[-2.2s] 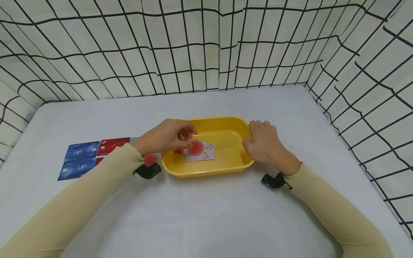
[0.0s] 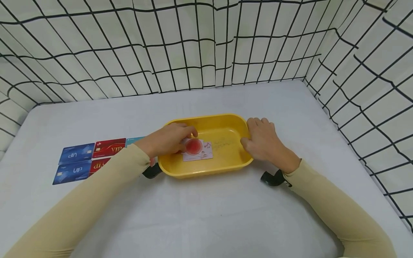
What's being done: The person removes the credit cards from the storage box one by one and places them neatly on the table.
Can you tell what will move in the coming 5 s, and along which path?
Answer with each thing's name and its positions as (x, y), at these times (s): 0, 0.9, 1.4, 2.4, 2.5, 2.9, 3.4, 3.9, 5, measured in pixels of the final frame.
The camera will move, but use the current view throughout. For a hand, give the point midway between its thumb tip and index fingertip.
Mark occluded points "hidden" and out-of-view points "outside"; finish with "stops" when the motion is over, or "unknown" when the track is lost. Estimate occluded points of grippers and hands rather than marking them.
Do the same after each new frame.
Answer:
white card with red circles: (190, 147) (192, 148) (193, 148) (190, 148) (191, 148) (190, 149) (189, 150) (186, 148) (169, 151)
left hand: (185, 144) (186, 145) (188, 146) (184, 144) (184, 144) (184, 146) (181, 144) (177, 143) (159, 145)

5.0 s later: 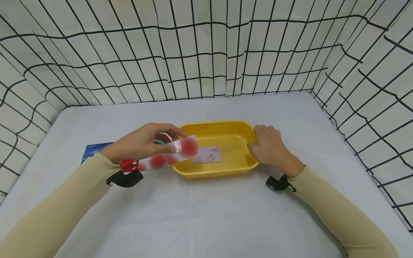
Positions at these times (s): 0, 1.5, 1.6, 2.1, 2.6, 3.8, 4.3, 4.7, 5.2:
white card with red circles: (182, 150) (148, 170) (147, 172) (149, 177) stops
left hand: (174, 144) (141, 164) (140, 166) (143, 171) (146, 172) (148, 174) stops

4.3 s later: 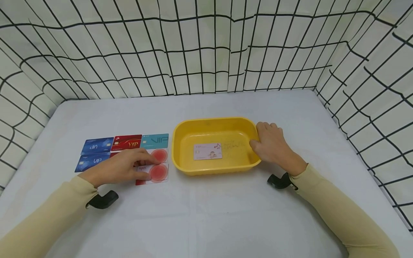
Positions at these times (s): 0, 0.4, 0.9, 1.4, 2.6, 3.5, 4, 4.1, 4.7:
white card with red circles: (152, 173) (152, 174) (153, 175) (152, 175) (176, 173) stops
left hand: (148, 171) (149, 172) (150, 173) (149, 173) (160, 139) (186, 125) (197, 124) (200, 125) (210, 129)

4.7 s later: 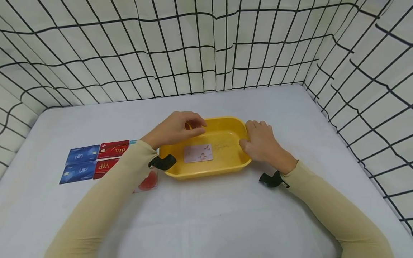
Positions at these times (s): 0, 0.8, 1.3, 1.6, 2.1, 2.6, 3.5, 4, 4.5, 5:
pale pink floral card: (198, 153) (198, 153) (204, 152) stops
left hand: (198, 131) (202, 149) (203, 150) (204, 148) (202, 149) (202, 150) (202, 151) (201, 151) stops

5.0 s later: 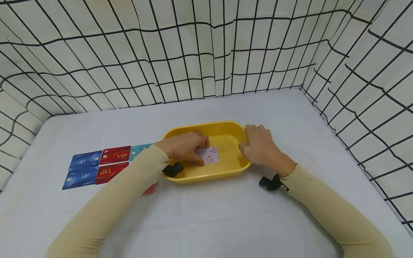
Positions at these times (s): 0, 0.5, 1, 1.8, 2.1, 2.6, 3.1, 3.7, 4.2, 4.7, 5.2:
pale pink floral card: (206, 156) (206, 156) (207, 157) (206, 158) (205, 158) (204, 156) (204, 156) (200, 154) (198, 156) (195, 155) (192, 155)
left hand: (199, 156) (199, 155) (199, 155) (197, 156) (194, 152) (193, 150) (192, 150) (186, 150) (183, 152) (179, 151) (175, 150)

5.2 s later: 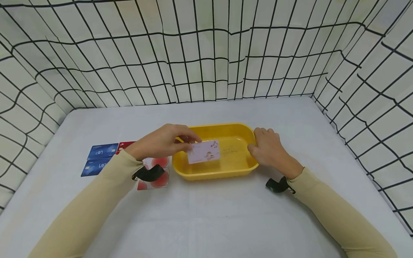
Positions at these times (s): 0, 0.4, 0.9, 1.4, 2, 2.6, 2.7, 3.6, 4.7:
pale pink floral card: (204, 152) (199, 151) (192, 151) (185, 151) (175, 154) (163, 157) (160, 158) (137, 169) (120, 180)
left hand: (188, 147) (183, 146) (176, 145) (170, 147) (159, 150) (147, 153) (145, 153) (123, 165) (111, 173)

